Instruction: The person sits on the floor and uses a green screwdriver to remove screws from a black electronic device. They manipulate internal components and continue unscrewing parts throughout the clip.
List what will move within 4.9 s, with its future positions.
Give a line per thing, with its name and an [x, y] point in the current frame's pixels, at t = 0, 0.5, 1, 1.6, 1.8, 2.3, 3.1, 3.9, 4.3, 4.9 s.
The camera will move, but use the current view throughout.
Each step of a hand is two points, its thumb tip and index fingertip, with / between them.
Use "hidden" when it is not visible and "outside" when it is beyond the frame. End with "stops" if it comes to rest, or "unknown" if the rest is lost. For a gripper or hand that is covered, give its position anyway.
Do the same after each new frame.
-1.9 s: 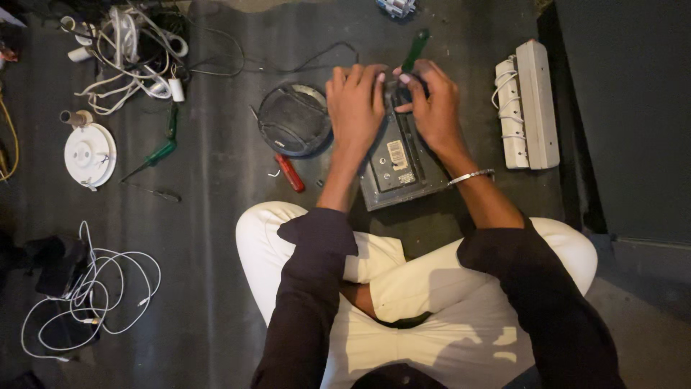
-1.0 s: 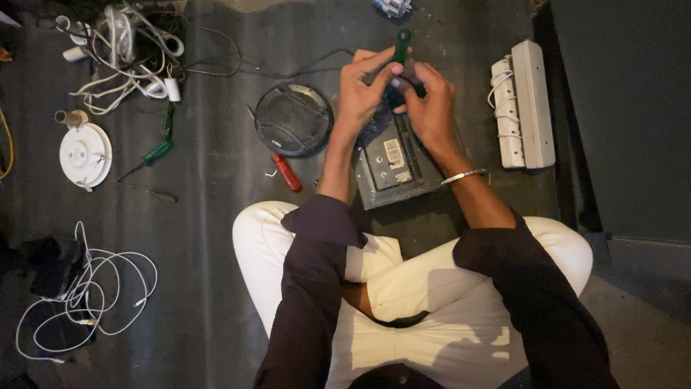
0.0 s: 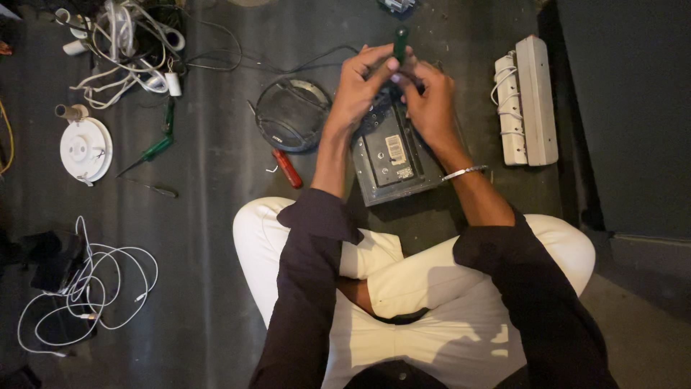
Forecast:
green-handled screwdriver: [399, 53] [394, 53] [399, 48] [406, 56] [404, 58] [399, 51] [402, 49] [403, 50] [394, 52] [414, 50]
left hand: [399, 63]/[407, 49] [403, 71]/[391, 52] [399, 59]/[408, 38] [409, 73]/[402, 57] [405, 79]/[401, 55] [396, 69]/[406, 58] [401, 69]/[394, 60] [404, 72]/[399, 58] [401, 72]/[398, 65] [379, 75]/[391, 63]

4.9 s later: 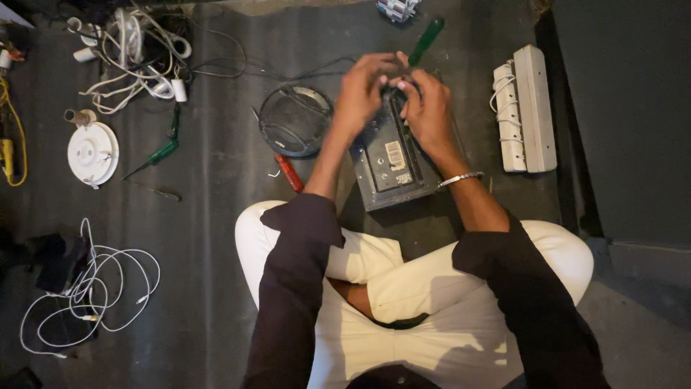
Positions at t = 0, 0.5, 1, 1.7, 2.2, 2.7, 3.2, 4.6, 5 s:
green-handled screwdriver: [417, 54] [424, 54] [436, 51] [427, 52] [407, 60] [381, 87] [372, 97] [360, 115] [364, 114]
left hand: [383, 78]/[394, 67] [393, 97]/[392, 77] [376, 78]/[375, 74] [380, 136]/[378, 127] [349, 122]/[346, 111] [349, 117]/[349, 95] [353, 126]/[355, 114] [364, 129]/[355, 109] [368, 130]/[355, 112]
right hand: [401, 81]/[396, 74] [406, 81]/[410, 65] [411, 76]/[420, 58] [400, 79]/[410, 68] [387, 90]/[393, 78] [370, 102]/[366, 94] [366, 129]/[366, 121] [363, 144]/[367, 128] [365, 141]/[366, 129]

